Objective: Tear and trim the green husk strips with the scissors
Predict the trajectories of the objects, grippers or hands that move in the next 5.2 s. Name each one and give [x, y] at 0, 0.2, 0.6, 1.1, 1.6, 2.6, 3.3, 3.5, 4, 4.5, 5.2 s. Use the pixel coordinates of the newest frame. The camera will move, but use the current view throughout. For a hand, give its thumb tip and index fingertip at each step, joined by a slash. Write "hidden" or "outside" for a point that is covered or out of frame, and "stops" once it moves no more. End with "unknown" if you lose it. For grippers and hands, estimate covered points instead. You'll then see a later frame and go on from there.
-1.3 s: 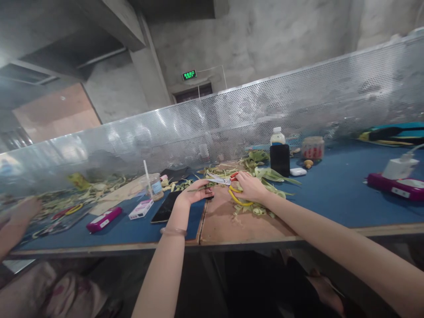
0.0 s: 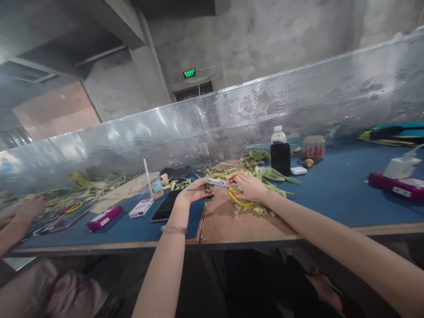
scissors with red and yellow handles: [229, 185] [229, 185] [229, 185] [229, 184] [234, 174] [226, 195] [219, 217] [216, 219] [218, 218] [210, 204] [231, 190]
right hand: [232, 193]/[234, 184] [232, 193]/[234, 184] [232, 193]/[235, 185] [232, 193]/[236, 185] [234, 184]/[237, 174] [231, 199]/[230, 187] [228, 201]/[218, 203] [226, 207]/[214, 210] [233, 208]/[219, 214] [225, 191]/[218, 193] [247, 195]/[236, 188]

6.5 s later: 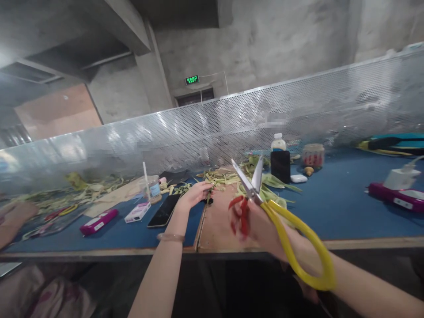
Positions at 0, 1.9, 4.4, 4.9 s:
scissors with red and yellow handles: hidden [224, 276] hidden [253, 197]
left hand: [213, 186]/[214, 186] [213, 187]/[214, 187] [212, 185]/[211, 180] [210, 182]/[208, 177]

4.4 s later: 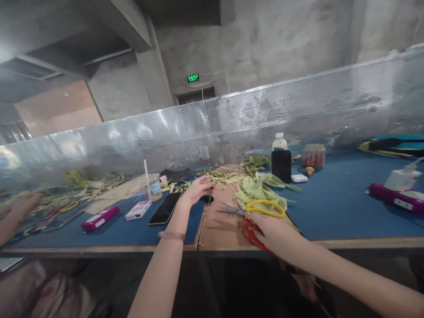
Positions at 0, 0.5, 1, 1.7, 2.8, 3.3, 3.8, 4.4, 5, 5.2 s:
scissors with red and yellow handles: hidden [254, 196] [244, 192] [233, 179] [232, 188] stops
small green husk piece: [211, 185] [210, 184] [209, 179] [208, 179] [199, 172] [201, 173] [204, 176] stops
left hand: [213, 185]/[212, 179] [211, 181]/[209, 176] [209, 179]/[206, 175] [208, 179]/[206, 177] [198, 171]/[197, 173] [202, 173]/[198, 177] stops

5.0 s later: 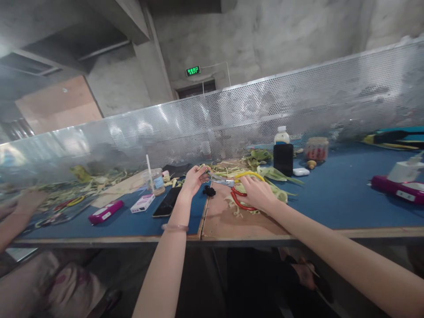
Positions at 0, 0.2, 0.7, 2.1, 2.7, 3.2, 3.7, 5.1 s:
scissors with red and yellow handles: [233, 183] [233, 183] [233, 184] [237, 175] [257, 171] [260, 178] [259, 177] [263, 179]
small green husk piece: [207, 170] [207, 169] [206, 170] [206, 169] [229, 157] [230, 164] [231, 164] [233, 165]
left hand: [206, 168]/[201, 172] [206, 168]/[201, 172] [206, 168]/[200, 172] [206, 168]/[202, 170] [229, 155]/[227, 156] [229, 162]/[227, 165] stops
right hand: [236, 193]/[241, 183] [236, 193]/[241, 184] [237, 192]/[241, 183] [242, 185]/[245, 177] [265, 176]/[263, 169] [270, 181]/[266, 174] [267, 182]/[265, 174] [271, 183]/[267, 175]

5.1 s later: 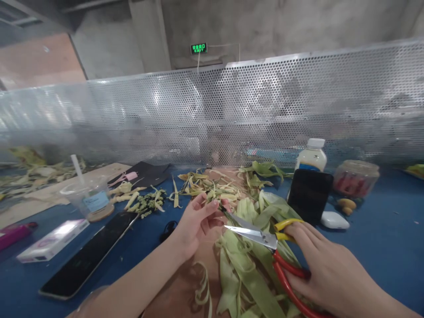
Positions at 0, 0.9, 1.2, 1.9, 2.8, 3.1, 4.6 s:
scissors with red and yellow handles: [273, 242] [271, 244] [271, 243] [272, 243] [273, 246] [273, 249] [275, 262]
left hand: [218, 203]/[212, 202] [219, 204]/[213, 200] [218, 204]/[214, 202] [220, 205]/[217, 203] [221, 208]/[219, 205] stops
right hand: [290, 259]/[284, 236] [289, 262]/[283, 241] [289, 261]/[283, 240] [289, 260]/[285, 239] [287, 264]/[284, 242] [289, 266]/[284, 243] [293, 274]/[286, 248]

